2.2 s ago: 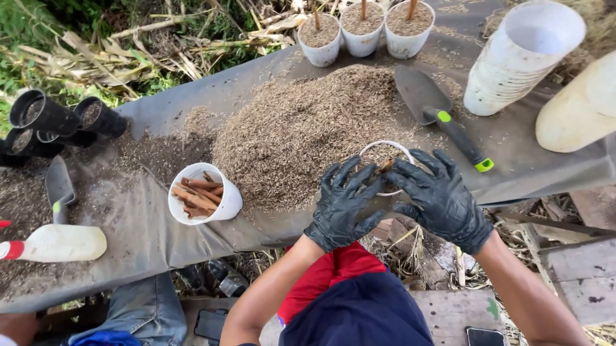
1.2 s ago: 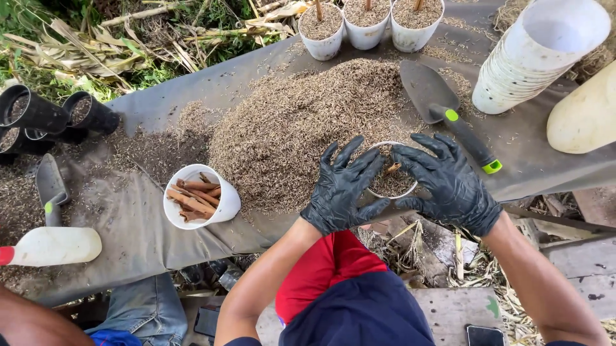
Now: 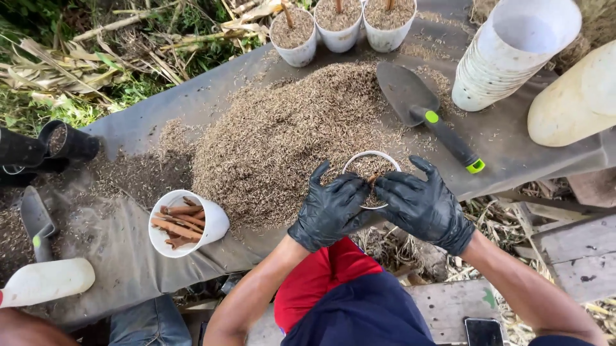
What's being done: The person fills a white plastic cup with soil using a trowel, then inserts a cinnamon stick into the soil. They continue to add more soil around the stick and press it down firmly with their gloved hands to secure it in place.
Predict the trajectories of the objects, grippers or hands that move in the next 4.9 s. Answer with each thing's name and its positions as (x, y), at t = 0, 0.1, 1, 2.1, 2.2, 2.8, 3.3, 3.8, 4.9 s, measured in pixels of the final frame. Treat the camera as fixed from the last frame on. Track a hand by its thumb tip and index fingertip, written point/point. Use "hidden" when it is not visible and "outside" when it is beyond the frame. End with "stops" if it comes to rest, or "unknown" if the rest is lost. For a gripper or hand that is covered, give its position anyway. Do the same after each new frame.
left hand: (377, 215)/(369, 189) (374, 215)/(367, 182) (369, 189)/(372, 169) (375, 198)/(372, 162) (379, 202)/(373, 163) (366, 201)/(362, 194) (374, 208)/(366, 202) (367, 202)/(363, 199) (370, 215)/(368, 181)
right hand: (376, 214)/(376, 192) (379, 215)/(379, 186) (385, 216)/(380, 174) (372, 219)/(374, 170) (369, 219)/(373, 170) (378, 210)/(381, 196) (376, 210)/(384, 196) (382, 201)/(381, 185) (378, 212)/(378, 187)

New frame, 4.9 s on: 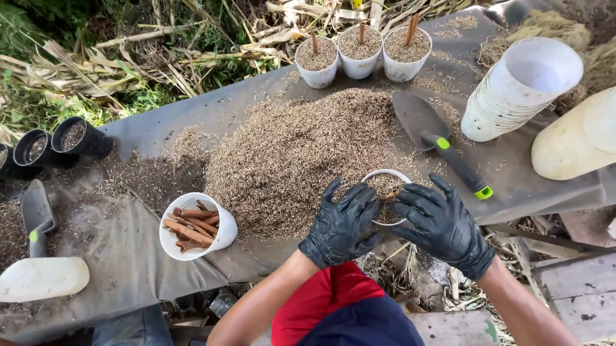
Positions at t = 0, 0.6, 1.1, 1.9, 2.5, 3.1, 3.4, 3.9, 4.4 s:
left hand: (383, 234)/(382, 202) (381, 231)/(373, 190) (380, 220)/(382, 194) (378, 229)/(368, 208) (386, 243)/(378, 218) (380, 220)/(380, 216) (381, 223)/(378, 218) (384, 225)/(380, 205) (383, 228)/(379, 193)
right hand: (390, 232)/(393, 207) (388, 235)/(389, 197) (387, 234)/(381, 190) (398, 226)/(408, 213) (390, 235)/(399, 221) (385, 230)/(389, 220) (389, 230)/(390, 218) (385, 233)/(386, 208) (378, 233)/(389, 200)

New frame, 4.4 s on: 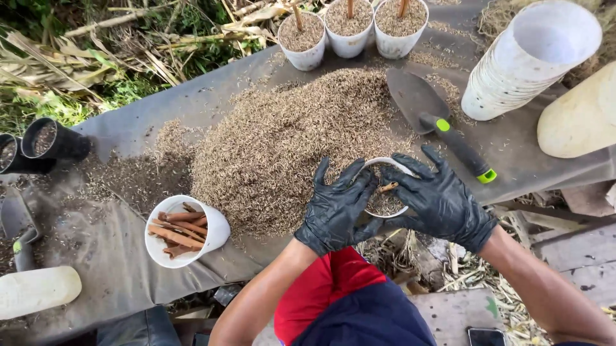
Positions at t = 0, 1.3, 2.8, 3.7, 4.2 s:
left hand: (381, 220)/(376, 183) (371, 207)/(369, 192) (386, 219)/(389, 204) (386, 222)/(385, 180) (389, 224)/(382, 176)
right hand: (377, 227)/(387, 190) (386, 224)/(398, 191) (380, 236)/(380, 208) (604, 254)/outside outside

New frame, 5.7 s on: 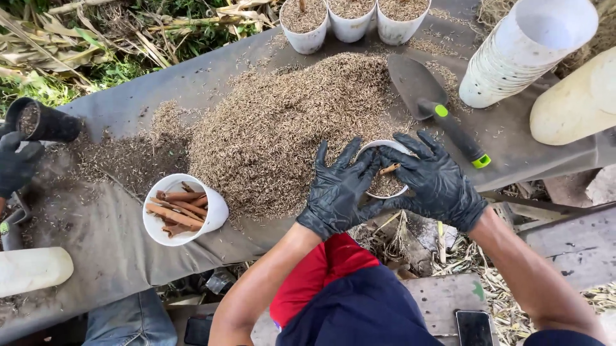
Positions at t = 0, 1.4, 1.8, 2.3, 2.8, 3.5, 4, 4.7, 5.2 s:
left hand: (388, 204)/(379, 157) (386, 201)/(374, 197) (383, 204)/(377, 166) (376, 182)/(378, 162) (389, 193)/(381, 152) (388, 208)/(376, 175) (382, 198)/(378, 183) (385, 198)/(376, 195) (384, 199)/(377, 196)
right hand: (381, 204)/(381, 168) (386, 202)/(396, 196) (387, 204)/(396, 167) (383, 211)/(392, 171) (381, 209)/(382, 158) (384, 205)/(398, 179) (382, 206)/(390, 190) (384, 203)/(390, 197) (389, 197)/(388, 185)

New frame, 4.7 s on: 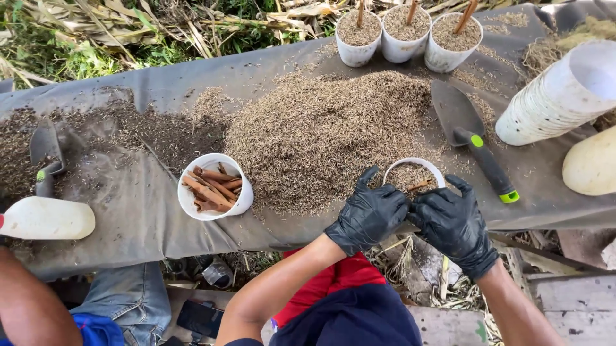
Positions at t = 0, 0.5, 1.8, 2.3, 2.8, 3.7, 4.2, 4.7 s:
dark garden trowel with green-accented handle: (475, 139) (475, 139) (475, 139) (475, 139) (475, 139) (474, 135) (470, 125) (452, 145)
left hand: (413, 210)/(403, 205) (409, 212)/(402, 208) (411, 219)/(410, 204) (403, 209)/(412, 195) (407, 218)/(412, 192) (422, 214)/(413, 162) (419, 215)/(399, 160) (418, 218)/(399, 160)
right hand: (409, 215)/(415, 210) (415, 210)/(417, 198) (419, 210)/(418, 201) (419, 208)/(418, 202) (470, 195)/(489, 171) (481, 175)/(499, 152) (494, 153)/(499, 139) (477, 177)/(483, 155)

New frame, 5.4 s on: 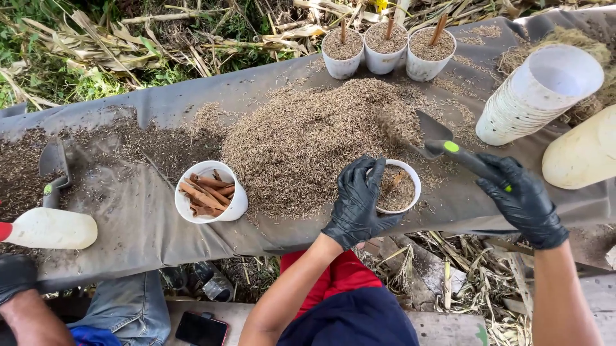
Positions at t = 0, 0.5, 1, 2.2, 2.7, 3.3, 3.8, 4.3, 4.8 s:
dark garden trowel with green-accented handle: (449, 146) (490, 170) (490, 171) (474, 181) (500, 167) (457, 154) (497, 168) (488, 173) (495, 179)
left hand: (404, 213)/(382, 158) (405, 210)/(376, 155) (409, 209)/(386, 155) (410, 213)/(383, 156) (408, 210)/(381, 154) (409, 216)/(392, 157) (412, 207)/(389, 151) (413, 204)/(382, 151) (413, 206)/(398, 161)
right hand: (481, 182)/(490, 155) (546, 199)/(539, 164) (560, 191)/(542, 155) (582, 197)/(529, 171) (550, 199)/(546, 170) (489, 188)/(492, 163) (545, 204)/(549, 172) (551, 206)/(546, 169) (564, 211)/(557, 175)

